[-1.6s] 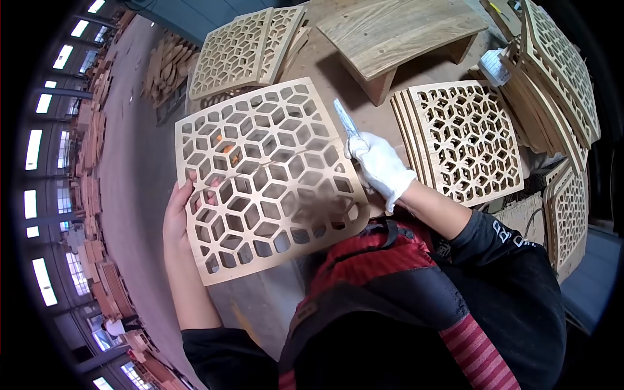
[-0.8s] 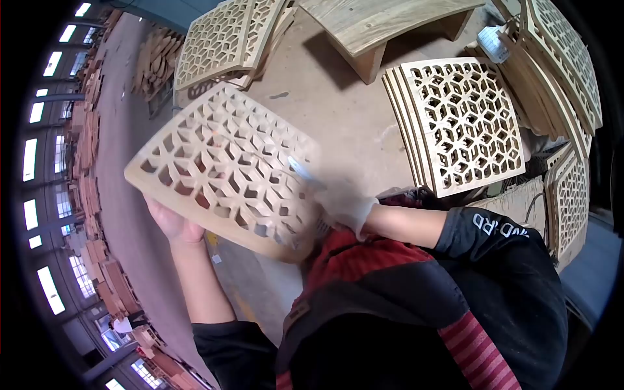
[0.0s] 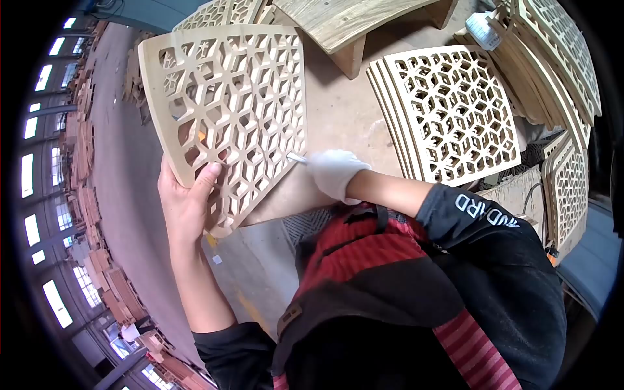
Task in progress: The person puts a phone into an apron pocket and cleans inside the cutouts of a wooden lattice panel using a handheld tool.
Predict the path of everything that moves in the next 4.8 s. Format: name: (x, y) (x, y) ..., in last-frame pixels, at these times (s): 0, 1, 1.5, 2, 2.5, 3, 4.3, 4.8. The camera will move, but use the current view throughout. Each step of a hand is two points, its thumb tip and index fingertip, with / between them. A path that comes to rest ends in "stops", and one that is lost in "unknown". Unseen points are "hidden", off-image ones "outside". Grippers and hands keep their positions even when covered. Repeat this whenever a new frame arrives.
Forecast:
wooden lattice panel with a rounded corner: (234, 122) (224, 118) (220, 114) (222, 111) (240, 127) (207, 144) (207, 132) (213, 122)
slim metal hand file: (301, 160) (294, 156) (287, 153) (280, 150) (308, 169) (321, 165) (272, 164) (267, 160)
left hand: (215, 162)/(195, 138) (211, 166)/(197, 140) (205, 159)/(192, 137) (206, 151)/(193, 132) (217, 177)/(197, 146) (188, 207)/(170, 189) (193, 171)/(181, 152) (190, 154)/(180, 136)
right hand: (323, 173)/(325, 174) (306, 169)/(305, 164) (293, 167)/(289, 161) (296, 167)/(291, 162) (306, 172)/(314, 171) (336, 171)/(340, 170) (283, 172)/(285, 172) (287, 172)/(283, 171)

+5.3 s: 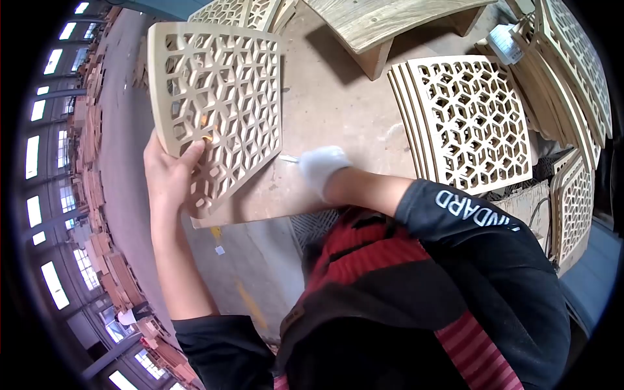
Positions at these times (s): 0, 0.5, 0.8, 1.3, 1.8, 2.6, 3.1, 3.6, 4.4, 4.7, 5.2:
wooden lattice panel with a rounded corner: (224, 109) (218, 118) (218, 117) (208, 123) (208, 120) (211, 117) (209, 108) (206, 114) (203, 105) (208, 100) (201, 124)
slim metal hand file: (291, 159) (279, 162) (254, 156) (236, 159) (229, 160) (215, 161) (212, 159) (209, 158) hidden hidden (232, 164)
left hand: (197, 142)/(187, 124) (191, 153)/(181, 138) (191, 154)/(182, 139) (186, 162)/(176, 145) (188, 165)/(178, 146) (186, 158)/(178, 150) (189, 157)/(178, 142) (186, 159)/(176, 144) (192, 167)/(169, 138) (191, 164)/(168, 135) (186, 175)/(168, 154)
right hand: (313, 175)/(314, 173) (307, 178)/(308, 176) (284, 167)/(284, 165) (264, 176)/(261, 168) (245, 171)/(245, 167) (251, 177)/(253, 171) (226, 173)/(224, 166) (240, 179)/(241, 169) (205, 192)/(201, 185) (209, 186)/(203, 172) (266, 186)/(277, 180)

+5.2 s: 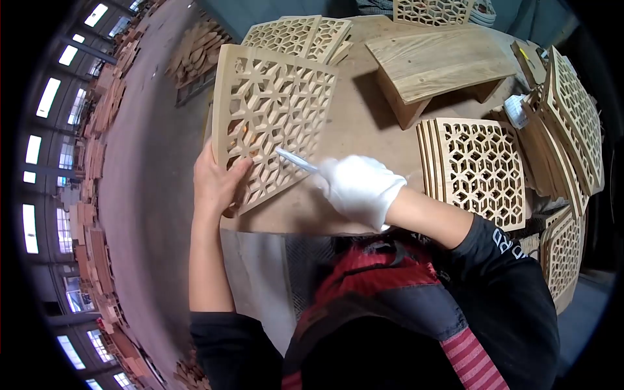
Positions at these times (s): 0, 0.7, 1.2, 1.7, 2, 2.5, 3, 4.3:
wooden lattice panel with a rounded corner: (275, 122) (280, 124) (295, 107) (277, 128) (285, 133) (281, 125) (287, 114) (273, 122)
slim metal hand file: (300, 162) (277, 134) (285, 119) (331, 174) (318, 169) (288, 141) hidden (298, 150)
left hand: (246, 160)/(233, 137) (255, 164)/(241, 153) (273, 159)/(260, 147) (245, 162)/(236, 152) (250, 171)/(243, 165) (249, 152)/(240, 145) (263, 158)/(251, 153) (220, 129)/(220, 115)
right hand: (328, 187)/(333, 186) (309, 160)/(319, 158) (305, 150)/(309, 140) (349, 188)/(357, 193) (336, 187)/(345, 188) (312, 168)/(321, 164) (292, 155)/(296, 150) (325, 172)/(325, 168)

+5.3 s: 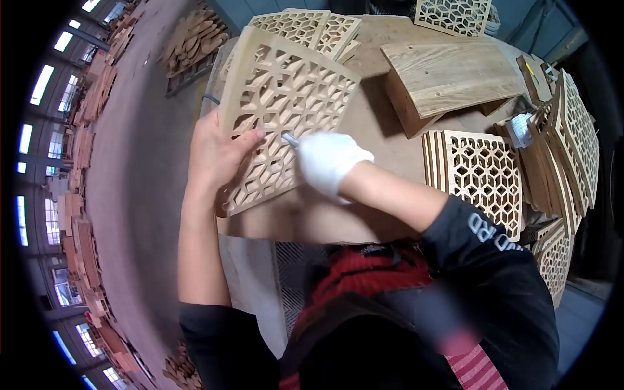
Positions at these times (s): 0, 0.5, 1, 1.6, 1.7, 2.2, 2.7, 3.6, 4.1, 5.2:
wooden lattice panel with a rounded corner: (280, 122) (305, 146) (298, 139) (296, 154) (301, 155) (333, 163) (336, 156) (337, 157) (332, 154) (328, 159)
slim metal hand file: (292, 141) (326, 166) (357, 189) (351, 174) (347, 171) (346, 174) (342, 168) (376, 162) (376, 149) (384, 195)
left hand: (259, 132)/(253, 118) (276, 159)/(263, 140) (263, 160)/(248, 139) (264, 184)/(247, 160) (269, 187)/(253, 161) (312, 169)/(308, 139) (312, 162)/(313, 130) (308, 156)/(308, 123) stops
right hand: (305, 163)/(311, 161) (312, 185)/(316, 178) (372, 205)/(376, 209) (368, 198)/(375, 201) (364, 193)/(373, 194) (355, 191)/(357, 194) (360, 201)/(353, 190) (392, 190)/(389, 187) (397, 175)/(395, 175) (394, 206)/(393, 209)

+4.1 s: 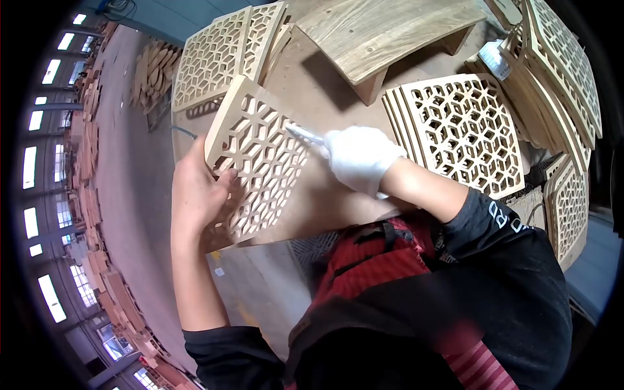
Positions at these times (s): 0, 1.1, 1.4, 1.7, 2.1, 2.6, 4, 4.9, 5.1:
wooden lattice panel with a rounded corner: (256, 161) (254, 167) (251, 180) (216, 208) (174, 227) (182, 233) (211, 224) (214, 235) (226, 236)
slim metal hand file: (309, 136) (342, 179) (338, 170) (274, 213) (192, 263) (157, 238) (307, 125) (315, 169) (312, 149)
left hand: (229, 171)/(221, 142) (230, 169)/(221, 145) (224, 185)/(218, 157) (187, 231)/(173, 208) (166, 255)/(150, 243) (177, 251)/(158, 234) (168, 241)/(179, 228) (160, 247)/(170, 236) (165, 248)/(178, 237)
right hand: (340, 157)/(341, 156) (354, 189)/(358, 190) (354, 186)/(362, 191) (299, 239)/(314, 233) (219, 284)/(230, 278) (188, 264)/(199, 253) (312, 143)/(302, 154) (318, 185)/(319, 195) (320, 171)/(316, 178)

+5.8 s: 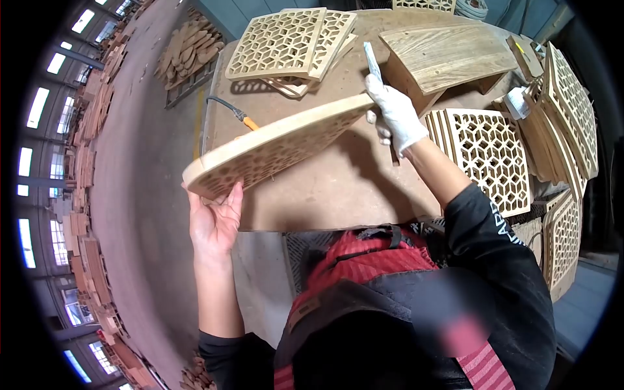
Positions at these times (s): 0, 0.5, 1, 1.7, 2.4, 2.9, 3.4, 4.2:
wooden lattice panel with a rounded corner: (278, 148) (284, 125) (269, 131) (285, 144) (290, 148) (272, 158) (265, 161) (277, 157)
slim metal hand file: (374, 68) (371, 47) (356, 91) (294, 139) (300, 144) (338, 194) (328, 151) (286, 140)
left hand: (188, 181)/(217, 169) (213, 156)/(189, 142) (213, 110)/(208, 110) (256, 115)/(241, 110) (263, 123)/(246, 121) (215, 141)/(203, 134) (205, 161)/(195, 151) (234, 153)/(218, 147)
right hand: (370, 77)/(367, 99) (363, 53)/(367, 75) (368, 114)/(365, 120) (313, 152)/(312, 150) (322, 159)/(318, 155) (359, 199)/(361, 195) (347, 171)/(342, 156) (319, 174)/(302, 147)

